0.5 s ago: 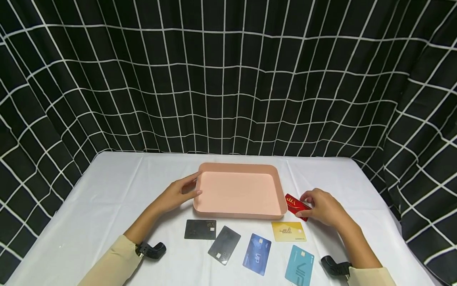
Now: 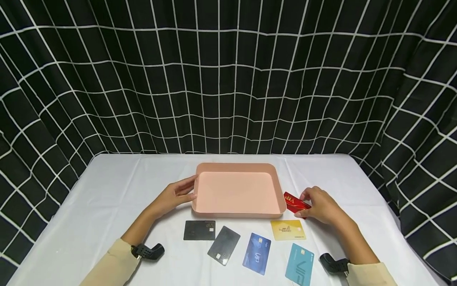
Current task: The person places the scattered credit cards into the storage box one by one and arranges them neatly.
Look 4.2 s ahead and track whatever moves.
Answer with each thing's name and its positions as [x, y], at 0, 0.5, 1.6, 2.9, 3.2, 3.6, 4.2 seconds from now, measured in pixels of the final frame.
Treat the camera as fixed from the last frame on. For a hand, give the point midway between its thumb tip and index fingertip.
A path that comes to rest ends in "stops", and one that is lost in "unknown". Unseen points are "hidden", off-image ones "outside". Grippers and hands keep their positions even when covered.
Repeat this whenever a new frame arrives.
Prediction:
red VIP card: [296, 204] [299, 204] [303, 183] [264, 175] [255, 176] [244, 176] [225, 175]
right hand: [302, 202] [306, 199] [310, 179] [277, 170] [267, 169] [258, 169] [239, 167]

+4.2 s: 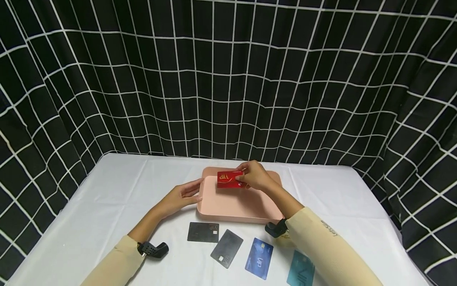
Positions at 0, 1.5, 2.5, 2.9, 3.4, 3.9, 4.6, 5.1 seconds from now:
red VIP card: [231, 180] [216, 183] stops
right hand: [244, 173] [233, 177] [236, 173] [244, 172] [264, 181] [292, 205] [301, 243] [301, 254]

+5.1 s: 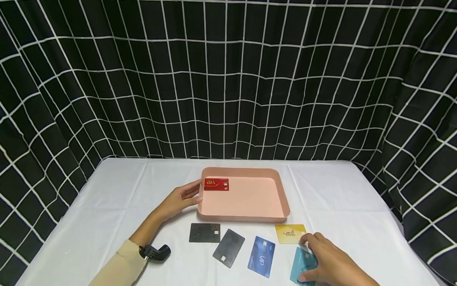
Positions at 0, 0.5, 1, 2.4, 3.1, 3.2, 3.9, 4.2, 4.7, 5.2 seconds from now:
teal VIP card: [303, 266] [303, 266] [302, 266] [299, 258] [288, 238] [288, 237] [282, 224] [278, 219] [270, 208] [266, 199]
right hand: [302, 250] [303, 252] [303, 252] [304, 231] [299, 218] [298, 217] [295, 209] [293, 206] [288, 197] [284, 189]

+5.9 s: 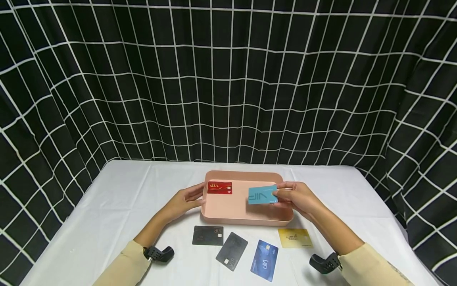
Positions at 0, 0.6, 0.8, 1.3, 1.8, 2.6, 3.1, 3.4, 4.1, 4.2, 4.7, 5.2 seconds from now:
teal VIP card: [263, 195] [255, 190] [254, 190] [252, 188] [250, 187] [244, 186] stops
right hand: [279, 187] [271, 183] [271, 182] [268, 179] [265, 178] [263, 178] [264, 178] [264, 180] [263, 176] [263, 178] [269, 190] [281, 202]

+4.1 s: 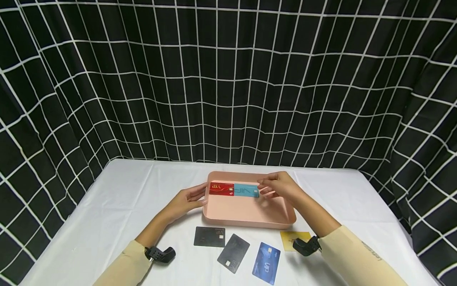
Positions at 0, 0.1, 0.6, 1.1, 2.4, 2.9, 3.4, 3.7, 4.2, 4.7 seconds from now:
gold card: [293, 239] [293, 239] [293, 239] [293, 239] [299, 241] [299, 241] [302, 242] stops
right hand: [266, 178] [266, 179] [272, 192] [285, 204] [305, 230] [304, 232] [307, 235] stops

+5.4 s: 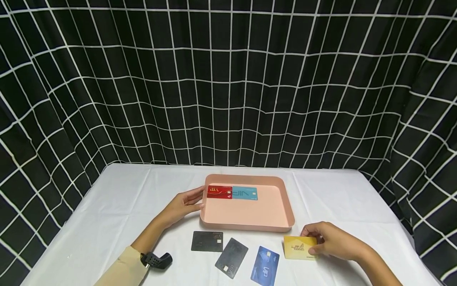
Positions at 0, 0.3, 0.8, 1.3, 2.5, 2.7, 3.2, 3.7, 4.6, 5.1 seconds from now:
gold card: [301, 248] [301, 248] [300, 248] [300, 244] [294, 218] [294, 216] [291, 210] [287, 203] [276, 196] [273, 194]
right hand: [307, 238] [308, 239] [308, 239] [309, 235] [303, 210] [303, 207] [299, 201] [296, 195] [286, 189] [284, 186]

